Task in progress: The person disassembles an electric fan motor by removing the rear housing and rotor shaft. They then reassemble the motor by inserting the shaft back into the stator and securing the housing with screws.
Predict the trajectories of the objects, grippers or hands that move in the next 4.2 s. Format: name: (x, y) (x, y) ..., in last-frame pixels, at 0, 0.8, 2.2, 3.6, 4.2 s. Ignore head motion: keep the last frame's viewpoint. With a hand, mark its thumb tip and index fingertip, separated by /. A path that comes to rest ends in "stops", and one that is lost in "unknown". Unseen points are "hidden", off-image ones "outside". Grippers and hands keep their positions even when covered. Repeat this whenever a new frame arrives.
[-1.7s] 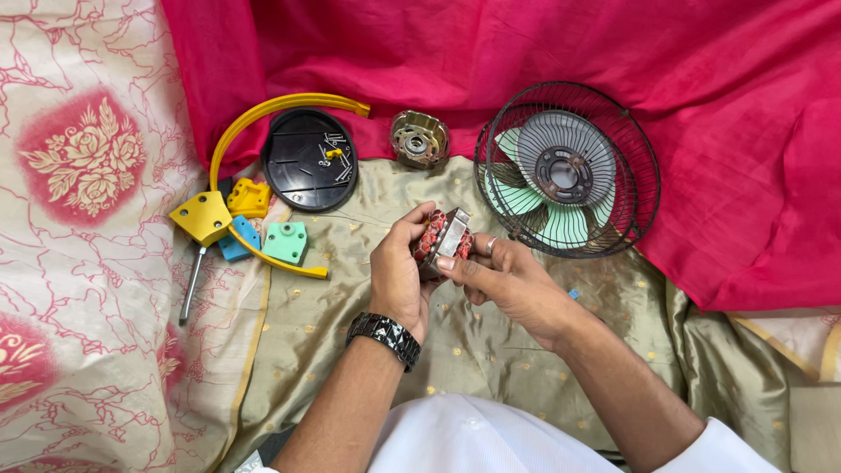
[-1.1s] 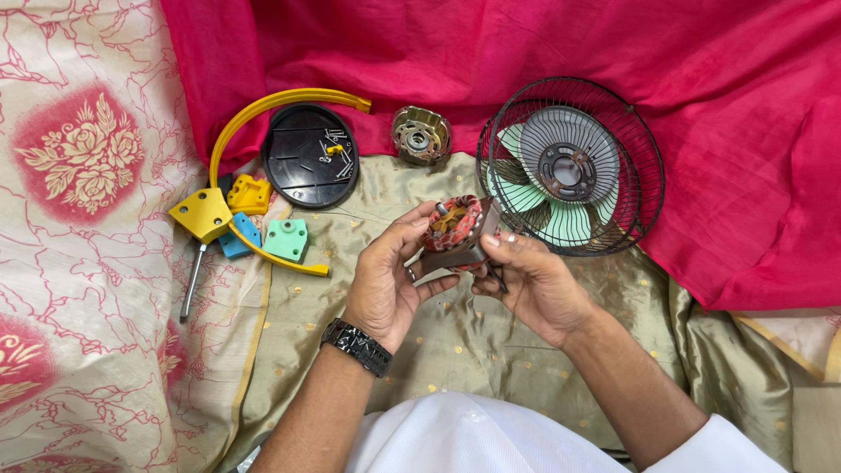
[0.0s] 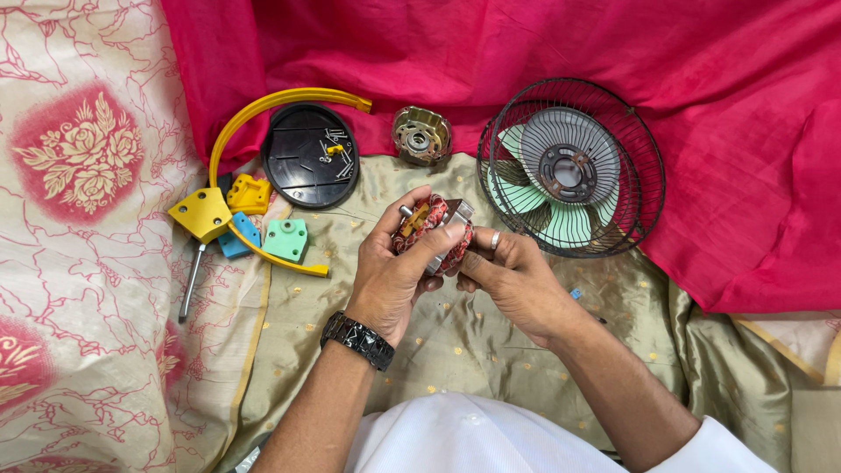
motor stator with red windings and rotor shaft: (435, 235) (464, 225) (472, 225) (505, 259) (526, 254)
left hand: (453, 229)/(434, 189) (433, 205)/(442, 180) (427, 192)/(459, 183) (457, 219)/(497, 222) (520, 238)/(502, 199)
right hand: (455, 258)/(440, 260) (472, 237)/(457, 224) (495, 247)/(478, 213) (522, 278)/(507, 247) (542, 275)/(519, 241)

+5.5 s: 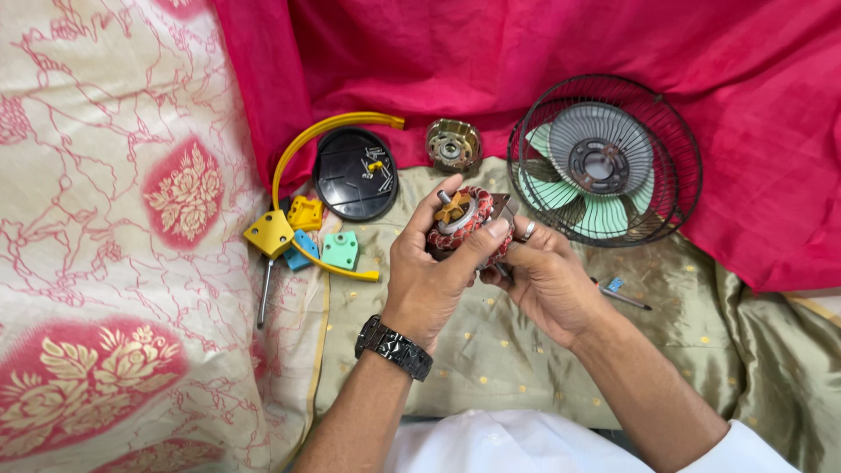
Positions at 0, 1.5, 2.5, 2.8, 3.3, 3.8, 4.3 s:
motor stator with red windings and rotor shaft: (472, 226) (461, 213) (434, 221) (429, 226) (456, 239) (481, 241) (473, 241)
brass-colored front motor housing cover: (453, 145) (453, 145) (459, 135) (447, 176) (465, 192) (474, 190) (442, 195)
left hand: (495, 225)/(467, 180) (454, 199)/(454, 187) (421, 206)/(437, 206) (415, 209)/(432, 212) (449, 223)/(465, 229) (490, 229)/(479, 233) (476, 228)/(481, 237)
right hand: (495, 245)/(484, 226) (510, 231)/(494, 234) (461, 171)/(467, 146) (471, 180)/(467, 175) (480, 201)/(477, 198) (490, 212)/(480, 197) (464, 193)/(471, 200)

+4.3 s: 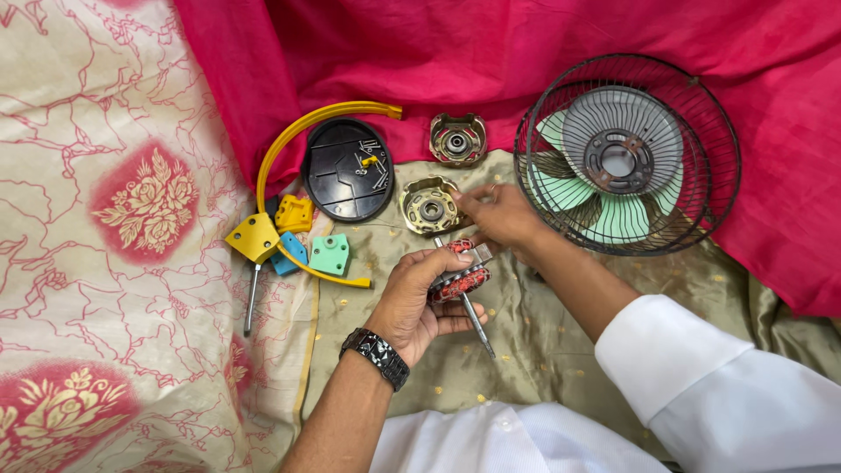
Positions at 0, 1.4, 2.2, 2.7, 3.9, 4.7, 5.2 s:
motor stator with red windings and rotor shaft: (457, 269) (491, 273) (482, 279) (472, 259) (473, 245) (496, 230) (507, 223)
dark bronze rear motor housing cover: (457, 139) (475, 218) (474, 230) (466, 217) (452, 216) (472, 206) (467, 220)
left hand: (460, 256)/(468, 262) (497, 262)/(508, 257) (484, 266)/(498, 264) (461, 220)/(492, 231) (412, 185)/(488, 218) (478, 215)/(476, 205) (502, 241)/(475, 180)
right hand: (458, 201)/(467, 206) (492, 252)/(483, 206) (531, 272)/(493, 217) (493, 302)/(490, 200) (486, 231)/(461, 224) (516, 192)/(485, 198) (556, 165)/(491, 195)

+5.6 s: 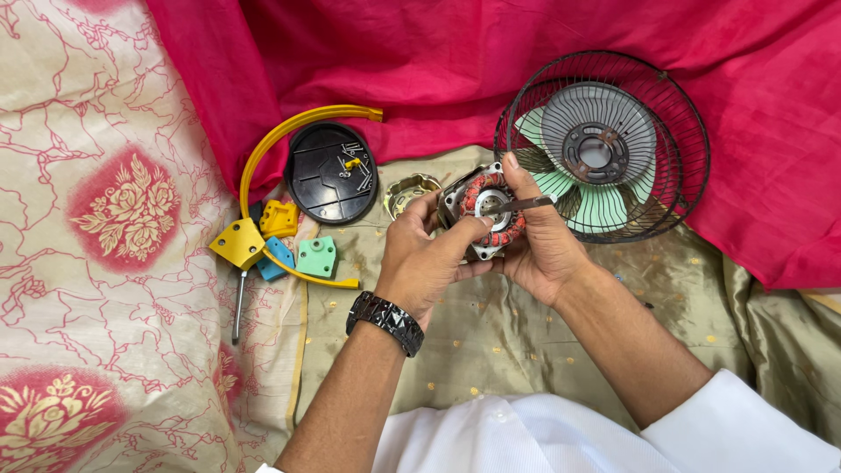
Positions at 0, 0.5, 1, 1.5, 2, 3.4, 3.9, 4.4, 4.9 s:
motor stator with red windings and rotor shaft: (488, 210) (473, 213) (506, 189) (536, 169) (552, 176) (489, 188) (494, 166) (489, 167) (478, 180)
dark bronze rear motor housing cover: (453, 201) (437, 209) (474, 184) (495, 178) (510, 180) (451, 207) (452, 195) (450, 199) (447, 220)
left hand: (488, 221)/(470, 192) (465, 221)/(442, 201) (495, 215)/(459, 164) (528, 223)/(467, 158) (554, 226)/(481, 160) (449, 213)/(446, 148) (474, 206)/(444, 129) (456, 215)/(455, 143) (416, 172)/(466, 151)
right hand: (516, 159)/(471, 186) (535, 173)/(465, 192) (644, 150)/(500, 164) (626, 152)/(493, 172) (570, 154)/(511, 159) (497, 137)/(471, 190) (497, 210)/(485, 179) (499, 225)/(474, 130) (462, 237)/(478, 167)

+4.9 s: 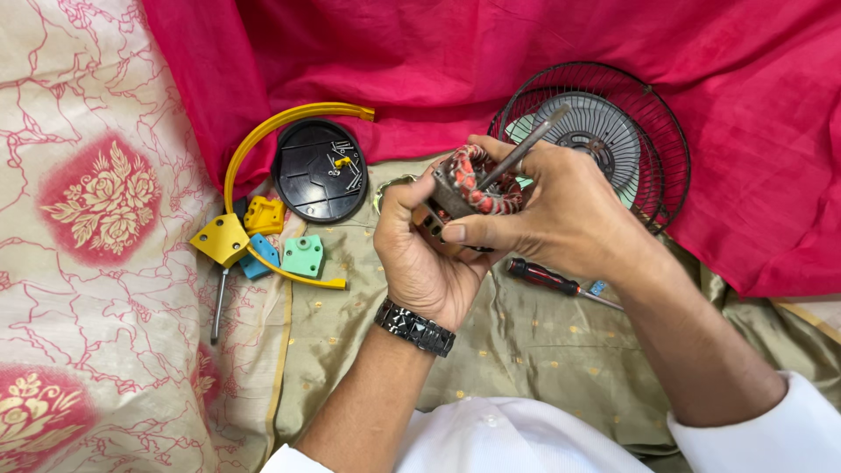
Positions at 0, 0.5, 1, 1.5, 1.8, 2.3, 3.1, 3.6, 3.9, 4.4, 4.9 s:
motor stator with red windings and rotor shaft: (478, 184) (453, 197) (463, 195) (467, 199) (471, 197) (468, 187) (491, 212) (483, 223) (475, 248) (479, 238) (486, 234)
dark bronze rear motor housing cover: (447, 223) (424, 233) (434, 229) (445, 229) (449, 229) (423, 192) (441, 208) (439, 216) (456, 274) (466, 279) (473, 278)
left hand: (418, 173)/(467, 155) (384, 159)/(466, 156) (410, 156)/(468, 155) (413, 154)/(474, 160) (418, 150)/(468, 156) (483, 168)/(458, 146) (504, 235)/(479, 174) (482, 239)/(470, 192) (432, 206)/(462, 215) (439, 197)/(470, 212) (444, 189)/(472, 206)
right hand: (462, 240)/(477, 171) (498, 205)/(488, 137) (476, 235)/(477, 156) (478, 224)/(479, 163) (481, 223)/(481, 157) (487, 211)/(471, 172) (552, 207)/(487, 168) (536, 201)/(505, 198) (523, 219)/(492, 230) (528, 211)/(491, 217) (534, 192)/(498, 207)

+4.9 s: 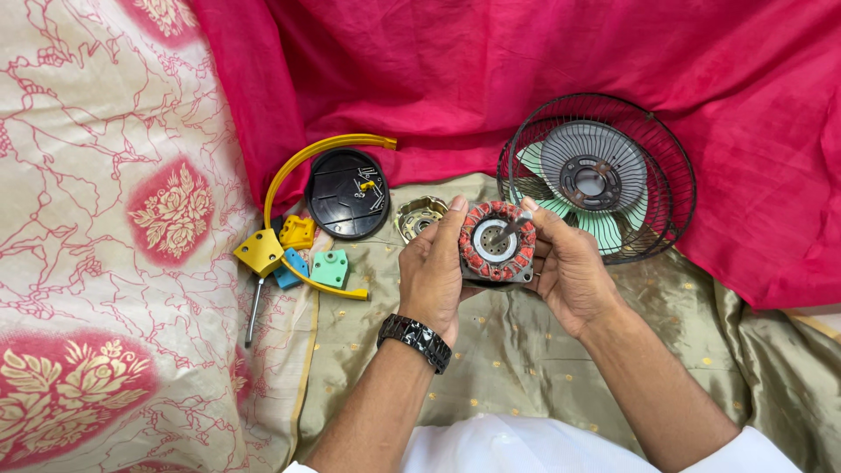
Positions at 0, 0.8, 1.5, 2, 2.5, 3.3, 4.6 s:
motor stator with red windings and rotor shaft: (495, 242) (456, 289) (418, 285) (420, 265) (443, 269) (448, 282) (445, 256)
brass-colored front motor housing cover: (420, 218) (420, 218) (429, 223) (496, 183) (473, 217) (458, 235) (453, 243)
dark bronze rear motor housing cover: (484, 281) (452, 323) (425, 320) (425, 300) (450, 285) (449, 288) hidden
left hand: (457, 201)/(483, 218) (439, 259)/(445, 273) (388, 256)/(418, 272) (398, 238)/(415, 249) (425, 227)/(424, 242) (412, 228)/(455, 224) (404, 224)/(441, 215)
right hand: (538, 205)/(508, 219) (499, 246)/(483, 263) (461, 228)/(445, 220) (527, 188)/(517, 175) (509, 200)/(493, 197) (485, 201)/(479, 198) (499, 231)/(490, 228)

